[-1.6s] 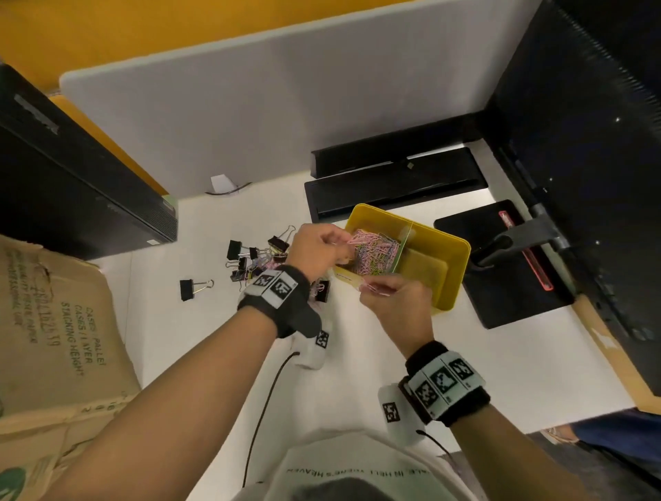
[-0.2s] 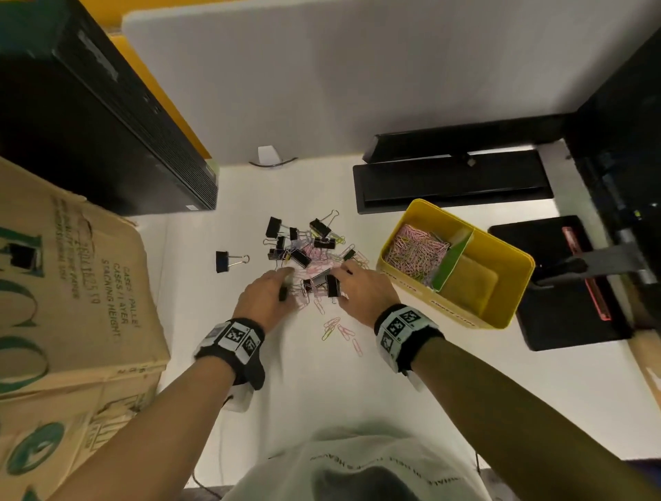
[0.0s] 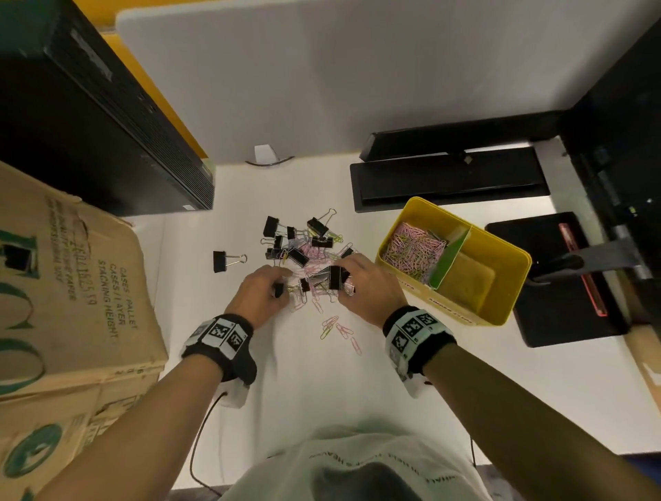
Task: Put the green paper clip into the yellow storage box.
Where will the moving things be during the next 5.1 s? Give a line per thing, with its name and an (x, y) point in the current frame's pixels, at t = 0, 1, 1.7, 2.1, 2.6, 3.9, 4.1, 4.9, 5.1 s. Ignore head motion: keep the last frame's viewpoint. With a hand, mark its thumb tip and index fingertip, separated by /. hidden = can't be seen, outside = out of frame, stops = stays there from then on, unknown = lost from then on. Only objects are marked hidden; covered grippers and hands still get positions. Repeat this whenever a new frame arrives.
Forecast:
large black binder clip: hidden (363, 282) (363, 282) (363, 282) (363, 282) (363, 282) (363, 282) (360, 297) (370, 301)
black binder clip: (337, 277) (375, 312) (386, 313) (380, 306) (345, 273) (244, 321) hidden hidden hidden
black binder clip: (279, 289) hidden (316, 302) (306, 286) (325, 275) hidden hidden hidden hidden
small black binder clip: hidden hidden hidden hidden hidden hidden hidden (309, 286) (278, 272)
left hand: (286, 293)/(291, 275) (349, 310)/(355, 302) (332, 306)/(338, 304) (295, 272)/(310, 273) (332, 283)/(323, 278) (239, 270)/(242, 259) (299, 279)/(300, 273) (315, 289)/(313, 283) (288, 275)/(286, 262)
right hand: (339, 289)/(335, 263) (349, 313)/(350, 306) (372, 310)/(367, 310) (364, 308)/(368, 295) (348, 267)/(354, 270) (255, 312)/(243, 305) (330, 288)/(320, 277) (358, 306)/(356, 274) (367, 309)/(362, 290)

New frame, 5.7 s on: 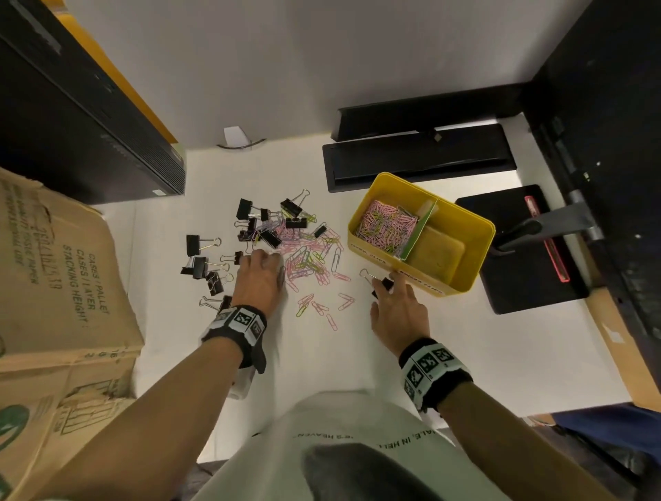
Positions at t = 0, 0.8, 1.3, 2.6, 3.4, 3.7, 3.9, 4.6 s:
bunch of colored paper clips: (308, 265) (320, 280) (322, 288) (396, 201) hidden hidden hidden hidden
left hand: (275, 278)/(276, 265) (307, 295)/(297, 276) (315, 302)/(314, 269) (403, 200)/(401, 195) (305, 333)/(309, 337) (295, 278)/(306, 277) (248, 286)/(257, 273) (300, 284)/(304, 267)
right hand: (374, 304)/(377, 283) (333, 294)/(338, 254) (328, 295)/(331, 273) (377, 265)/(380, 249) (360, 217)/(358, 198) (334, 297)/(338, 306) (339, 321)/(341, 320) (319, 297)/(321, 280)

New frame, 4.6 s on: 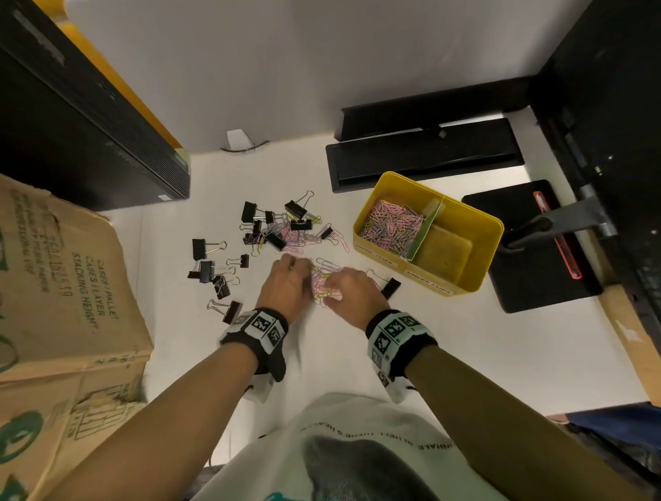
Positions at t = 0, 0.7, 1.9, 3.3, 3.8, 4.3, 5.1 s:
bunch of colored paper clips: (323, 285) (322, 283) (389, 200) hidden hidden hidden hidden
bunch of pink paper clips: hidden hidden hidden (332, 284) (324, 289) (324, 293) (401, 207)
left hand: (306, 286)/(309, 269) (312, 294)/(318, 274) (395, 204)/(393, 191) (321, 280)/(338, 249) (313, 297)/(320, 268) (312, 287)/(319, 281) (405, 214)/(404, 201)
right hand: (325, 299)/(326, 282) (322, 294)/(325, 273) (390, 256)/(397, 242) (330, 310)/(351, 263) (334, 300)/(334, 284) (341, 297)/(336, 289) (374, 267)/(374, 268)

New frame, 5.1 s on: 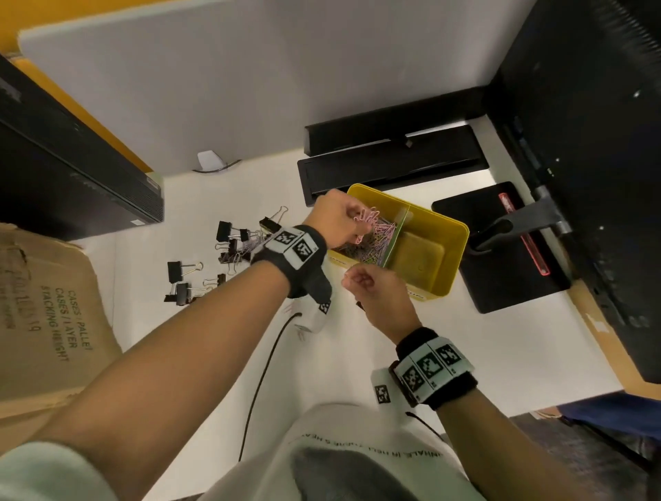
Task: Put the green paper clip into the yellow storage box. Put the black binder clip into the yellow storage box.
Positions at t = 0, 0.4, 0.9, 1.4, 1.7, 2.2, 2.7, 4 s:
bunch of pink paper clips: (368, 218) (354, 218) hidden hidden hidden hidden hidden hidden
left hand: (372, 225)/(371, 212) (341, 219)/(352, 212) (233, 249)/(237, 241) (256, 266)/(251, 248) (251, 265)/(252, 259) (248, 280)/(249, 265) (265, 283)/(272, 249) (207, 258)/(206, 247)
right hand: (346, 279)/(346, 280) (362, 215)/(364, 211) (285, 237)/(285, 227) (277, 240)/(274, 236) (274, 221)/(267, 219) (283, 260)/(282, 266) (285, 277)/(289, 281) (298, 260)/(294, 246)

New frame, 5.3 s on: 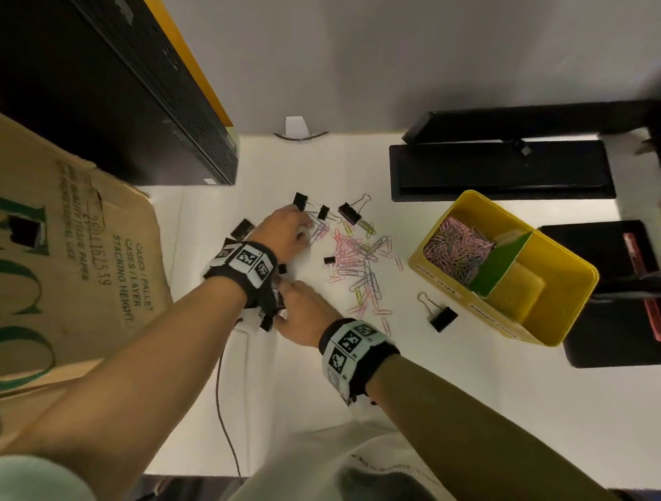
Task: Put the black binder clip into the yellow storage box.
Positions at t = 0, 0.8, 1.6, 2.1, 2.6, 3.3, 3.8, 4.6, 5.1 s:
large black binder clip: (350, 213) (350, 213) (342, 202) (344, 208) stops
small black binder clip: (329, 260) (329, 260) (329, 260) hidden hidden hidden hidden (325, 283) (326, 278)
bunch of colored paper clips: (356, 258) (356, 258) (356, 258) (357, 271) (359, 293) (366, 291) (359, 295) (362, 305) (362, 305)
left hand: (300, 234)/(310, 226) (335, 231)/(338, 211) (338, 206)/(343, 192) (330, 275)/(332, 279) (317, 264)/(324, 240) (348, 273)/(358, 247) (330, 275)/(331, 256) (315, 283)/(326, 270) (321, 282)/(327, 281)
right hand: (276, 315)/(274, 283) (368, 291)/(360, 270) (366, 291)/(362, 252) (376, 294)/(375, 257) (394, 330)/(390, 311) (384, 288)/(379, 250) (381, 310)/(375, 276) (382, 320)/(395, 281) (379, 326)/(389, 292)

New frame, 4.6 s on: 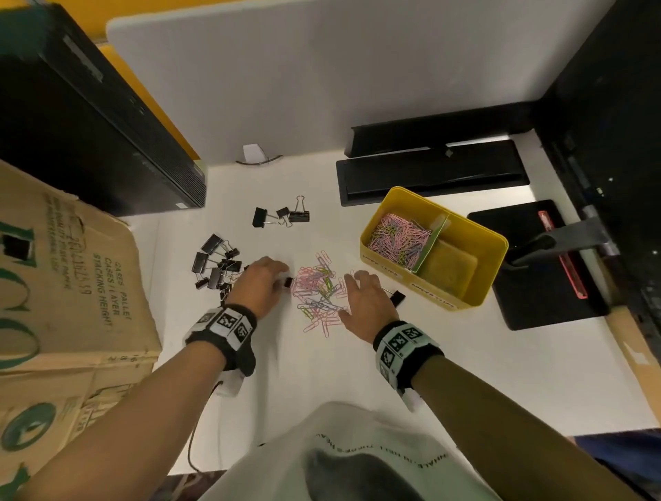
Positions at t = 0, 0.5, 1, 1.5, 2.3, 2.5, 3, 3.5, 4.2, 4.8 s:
small black binder clip: (287, 281) (289, 277) (269, 247) stops
green paper clip: hidden hidden hidden hidden hidden hidden (335, 294) (343, 288) (437, 183) hidden
bunch of colored paper clips: (318, 291) (318, 291) (318, 291) (317, 305) (329, 309) (326, 304) (321, 298) (335, 304) stops
left hand: (276, 280)/(286, 268) (282, 280)/(288, 278) (261, 259)/(265, 243) (293, 308)/(304, 291) (318, 315)/(321, 289) (311, 305)/(320, 294) (304, 292)/(309, 283) (320, 261)/(324, 256) (398, 222)/(409, 213) (319, 274)/(318, 252)
right hand: (338, 307)/(347, 272) (337, 313)/(344, 283) (326, 291)/(326, 258) (326, 316)/(325, 277) (332, 321)/(336, 296) (339, 309)/(338, 300) (343, 300)/(339, 287) (352, 300)/(354, 287) (437, 199)/(446, 186) (342, 259)/(346, 241)

